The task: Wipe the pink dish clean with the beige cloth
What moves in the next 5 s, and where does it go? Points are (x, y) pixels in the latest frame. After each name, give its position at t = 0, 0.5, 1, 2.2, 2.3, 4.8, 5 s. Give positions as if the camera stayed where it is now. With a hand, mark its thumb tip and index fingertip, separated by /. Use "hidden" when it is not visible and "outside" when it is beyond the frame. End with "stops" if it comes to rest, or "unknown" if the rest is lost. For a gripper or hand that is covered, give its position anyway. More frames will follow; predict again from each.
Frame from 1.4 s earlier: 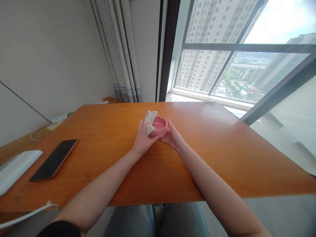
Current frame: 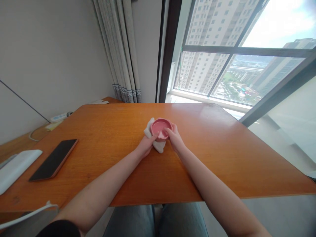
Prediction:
pink faceted dish: (161, 130) (163, 131) (162, 131) (162, 130) (161, 130) (194, 121) (204, 123)
left hand: (158, 131)/(156, 121) (152, 127)/(157, 125) (158, 131)/(156, 120) (161, 134)/(155, 123) (160, 133)/(154, 122) (155, 130)/(155, 127) (156, 131)/(156, 127)
right hand: (166, 127)/(168, 123) (168, 125)/(166, 124) (165, 127)/(165, 125) (167, 125)/(167, 123) (166, 125)/(167, 123) (205, 117)/(200, 117) (214, 120)/(213, 121)

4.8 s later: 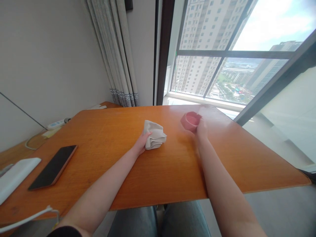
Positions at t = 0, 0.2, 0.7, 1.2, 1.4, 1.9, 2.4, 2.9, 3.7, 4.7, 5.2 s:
pink faceted dish: (191, 122) (200, 124) (199, 125) stops
left hand: (153, 132)/(154, 129) (155, 133)/(155, 129) (156, 134)/(157, 130) (153, 133)/(159, 132) (150, 133)/(157, 131) (160, 140)/(160, 133) (143, 128)/(143, 126) (134, 130)/(133, 129) (133, 127)/(132, 129) (153, 141)/(153, 133) (138, 134)/(134, 136)
right hand: (201, 118)/(196, 118) (210, 121)/(209, 122) (209, 123)/(208, 124) (199, 118)/(200, 115) (168, 126)/(166, 125) (167, 134)/(168, 133) (159, 138)/(158, 134) (173, 136)/(173, 131) (177, 134)/(173, 131) (162, 136)/(165, 129) (163, 135)/(167, 128)

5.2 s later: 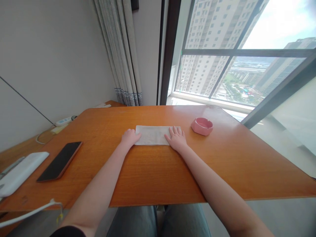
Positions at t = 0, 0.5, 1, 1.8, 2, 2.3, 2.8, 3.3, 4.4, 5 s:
pink faceted dish: (201, 126) (201, 126) (201, 126) (201, 126) (201, 126) (201, 126) (201, 126) (201, 126) (202, 126) (156, 129)
beige cloth: (156, 135) (152, 133) (156, 136) (159, 137) (168, 139) (183, 148) (221, 152) stops
left hand: (141, 133)/(137, 135) (131, 127)/(129, 124) (161, 139)/(164, 137) (151, 128)/(153, 126) (153, 129)/(154, 124) (152, 128)/(154, 127) (153, 130)/(155, 128) (156, 139)/(160, 138) (159, 138)/(160, 139) (159, 140)/(159, 135)
right hand: (165, 135)/(170, 128) (168, 136)/(169, 132) (161, 139)/(162, 129) (170, 128)/(167, 125) (159, 138)/(160, 132) (179, 150)/(176, 145) (205, 137)/(206, 139) (156, 136)/(151, 134) (193, 127)/(196, 126) (158, 136)/(157, 132)

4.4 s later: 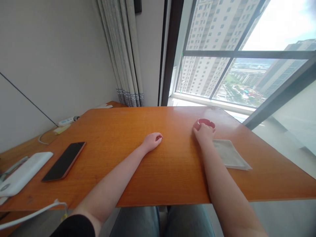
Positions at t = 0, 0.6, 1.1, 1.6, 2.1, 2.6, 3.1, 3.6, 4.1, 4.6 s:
pink faceted dish: (204, 128) (159, 130) (114, 127) (109, 130) (110, 129) (110, 129) (110, 129) (110, 129) (110, 129) (124, 124)
beige cloth: (226, 154) (226, 154) (226, 154) (226, 154) (187, 148) (101, 152) (97, 153) stops
left hand: (162, 139)/(163, 140) (162, 141)/(162, 136) (122, 133)/(117, 132) (117, 134)/(113, 131) (165, 150)/(167, 143) (108, 153)/(106, 144) (154, 137)/(155, 134) (164, 134)/(166, 136) (129, 125)/(130, 117) (131, 128)/(129, 129)
right hand: (195, 128)/(198, 127) (161, 137)/(160, 133) (166, 132)/(164, 129) (179, 128)/(178, 121) (183, 150)/(181, 147) (168, 140)/(167, 136) (164, 134)/(164, 131) (165, 134)/(162, 134) (164, 135)/(161, 132) (169, 126)/(165, 125)

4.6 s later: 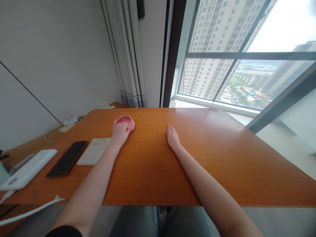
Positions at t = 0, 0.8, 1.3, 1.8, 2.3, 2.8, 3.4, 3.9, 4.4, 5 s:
pink faceted dish: (124, 124) (163, 133) (164, 132) (165, 133) (165, 133) (165, 133) (158, 124) (163, 126) (160, 124) (159, 124)
beige cloth: (97, 151) (97, 151) (101, 151) (111, 132) (170, 124) (167, 133) (162, 131) (164, 135) stops
left hand: (132, 128)/(129, 129) (136, 133)/(141, 132) (96, 148)/(91, 147) (109, 131)/(107, 129) (166, 122)/(164, 120) (154, 128)/(154, 128) (154, 128)/(151, 122) (158, 132)/(155, 120) (156, 129)/(154, 121) (157, 128)/(153, 122)
right hand: (169, 127)/(166, 125) (168, 133)/(165, 127) (168, 129)/(167, 125) (171, 126)/(170, 122) (173, 122)/(167, 122) (166, 140)/(163, 136) (158, 137)/(155, 136) (161, 136)/(159, 135) stops

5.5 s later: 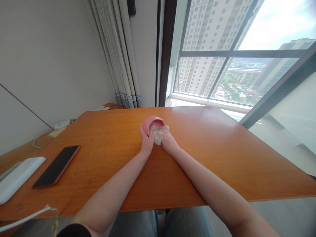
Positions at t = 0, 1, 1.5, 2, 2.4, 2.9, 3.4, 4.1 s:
left hand: (155, 131)/(145, 123) (152, 130)/(148, 117) (151, 127)/(146, 122) (155, 129)/(145, 120) (153, 127)/(146, 117) (152, 126)/(146, 120) (149, 126)/(144, 116) (153, 127)/(146, 115)

